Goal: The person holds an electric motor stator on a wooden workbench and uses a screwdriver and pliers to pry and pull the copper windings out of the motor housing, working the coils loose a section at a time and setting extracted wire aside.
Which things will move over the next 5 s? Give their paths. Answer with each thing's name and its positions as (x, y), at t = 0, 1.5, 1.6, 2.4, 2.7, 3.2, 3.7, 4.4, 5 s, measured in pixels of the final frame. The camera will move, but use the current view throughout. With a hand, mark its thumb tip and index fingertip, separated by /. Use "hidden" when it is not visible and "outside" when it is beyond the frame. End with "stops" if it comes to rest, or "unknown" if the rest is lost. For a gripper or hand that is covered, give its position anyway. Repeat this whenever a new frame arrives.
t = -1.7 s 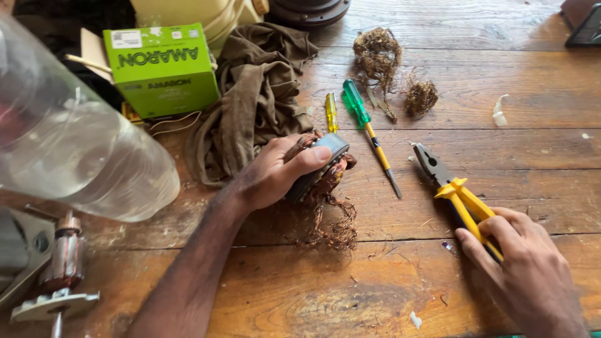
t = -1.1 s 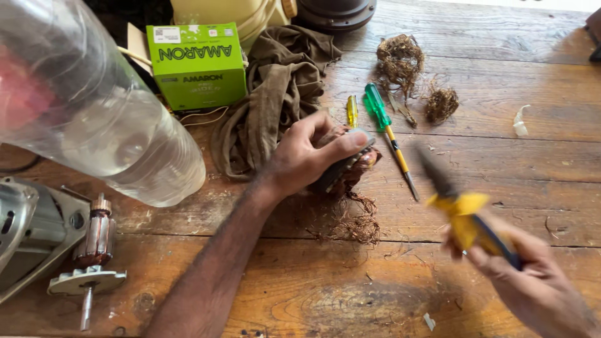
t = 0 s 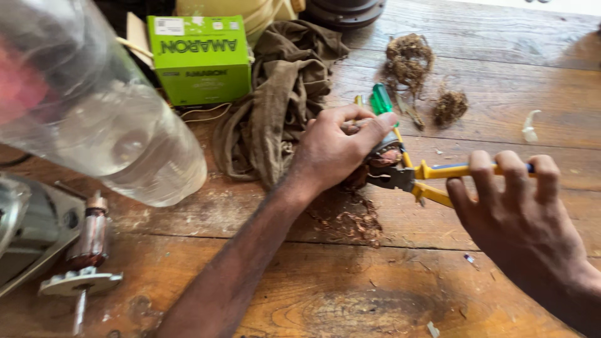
motor stator with copper windings: (377, 150) (372, 152) (371, 152) (373, 152) (372, 150) (364, 155) stops
yellow-handled pliers: (419, 181) (414, 192) (410, 193) (414, 200) (412, 200) (412, 193) (408, 204) (430, 214) (397, 186)
left hand: (389, 121)/(379, 127) (383, 116)/(378, 119) (380, 118)/(376, 121) (379, 118)/(370, 125) (375, 116)/(369, 126) (368, 114)/(361, 124) (366, 120)/(366, 124) (368, 124)/(369, 124) (368, 119)/(365, 122)
right hand: (477, 202)/(467, 174) (438, 225)/(441, 196) (434, 230)/(437, 208) (457, 234)/(449, 207) (441, 230)/(446, 214) (443, 211)/(449, 193) (437, 243)/(432, 224) (436, 254)/(437, 238) (428, 221)/(413, 190)

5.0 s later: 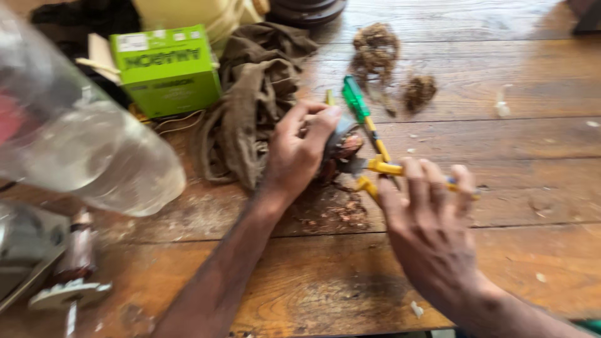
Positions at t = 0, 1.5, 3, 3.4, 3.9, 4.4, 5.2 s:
motor stator with copper windings: (338, 146) (330, 148) (327, 152) (326, 151) (330, 154) stops
yellow-handled pliers: (370, 174) (426, 191) (446, 176) stops
left hand: (332, 112)/(333, 114) (328, 115)/(325, 120) (321, 118)/(313, 140) (323, 120)/(313, 134) (331, 127)/(318, 140) (330, 123)/(312, 144) (335, 126)/(309, 148)
right hand: (404, 204)/(387, 176) (447, 235)/(421, 205) (339, 166)/(347, 178) (336, 166)/(347, 175) (335, 174)/(342, 176) (342, 171)/(347, 176) (353, 173)/(356, 180)

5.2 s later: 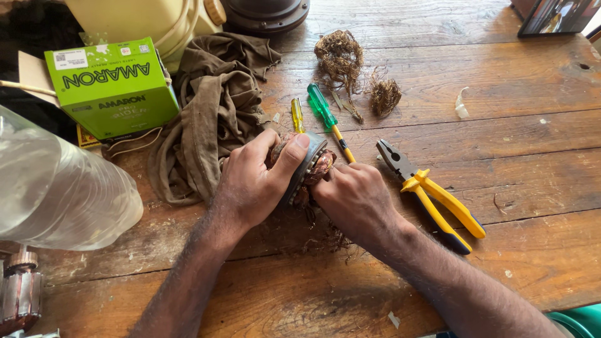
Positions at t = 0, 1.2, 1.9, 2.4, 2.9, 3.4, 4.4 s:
motor stator with copper windings: (304, 168) (298, 173) (290, 177) (288, 177) (289, 180) (289, 183) (285, 184)
left hand: (302, 139)/(278, 162) (293, 145)/(288, 162) (285, 154)/(290, 163) (281, 155)/(287, 159) (282, 164)/(287, 163) (280, 169)/(288, 174) (280, 187)/(284, 168)
right hand: (327, 183)/(330, 190) (318, 182)/(315, 179) (314, 187)/(307, 176) (311, 189)/(308, 184) (309, 191)/(310, 187) (312, 188)/(307, 179) (306, 193)/(307, 180)

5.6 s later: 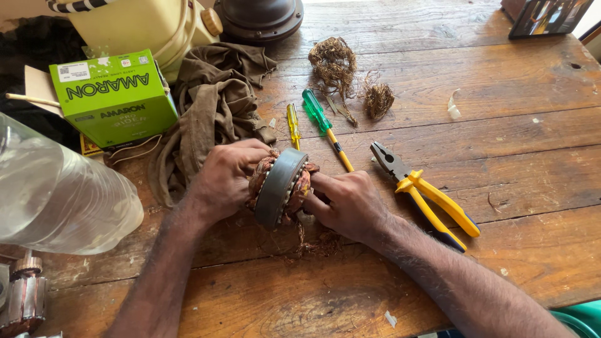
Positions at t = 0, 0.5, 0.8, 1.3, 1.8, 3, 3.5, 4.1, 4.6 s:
left hand: (281, 178)/(281, 166) (278, 188)/(279, 176) (281, 192)/(283, 173) (283, 189)/(287, 170) (284, 188)/(294, 173) (281, 179)/(288, 169) (282, 179)/(286, 172) (279, 175)/(283, 168) (279, 174)/(282, 171)
right hand: (302, 195)/(302, 184) (301, 199)/(302, 189) (303, 199)/(303, 191) (302, 196)/(310, 195) (307, 195)/(308, 196) (305, 192)/(310, 192) (303, 190)/(310, 194) (301, 195)/(309, 195) (300, 190)/(305, 192)

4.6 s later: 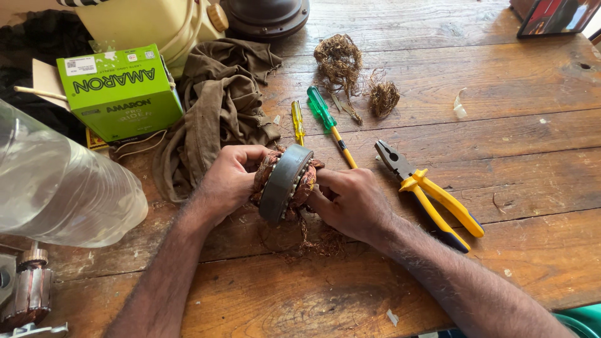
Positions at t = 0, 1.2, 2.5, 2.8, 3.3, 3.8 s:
left hand: (283, 172)/(286, 169) (279, 183)/(287, 168) (275, 157)/(280, 163) (273, 157)/(278, 153) (271, 151)/(277, 161) (276, 164)/(279, 160)

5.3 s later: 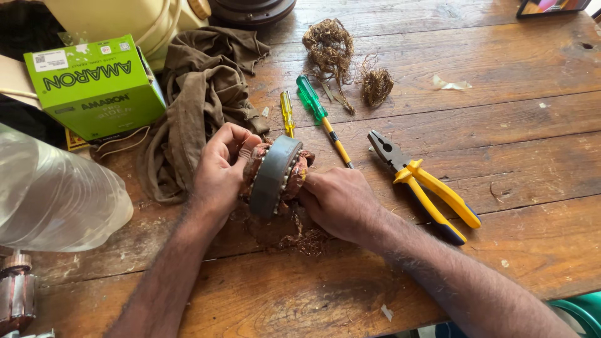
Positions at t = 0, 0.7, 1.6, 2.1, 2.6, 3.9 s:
motor stator with copper windings: (276, 176) (288, 171) (288, 161) (293, 160) (297, 158) (291, 158)
left hand: (258, 139)/(257, 143) (250, 130)/(249, 142) (220, 117)/(214, 134) (231, 124)/(221, 134) (281, 164)/(269, 138) (280, 160)/(255, 173)
right hand: (298, 192)/(303, 191) (303, 195)/(311, 195) (302, 184)/(302, 178) (304, 182)/(306, 178) (303, 184)/(308, 183) (310, 174)/(323, 170)

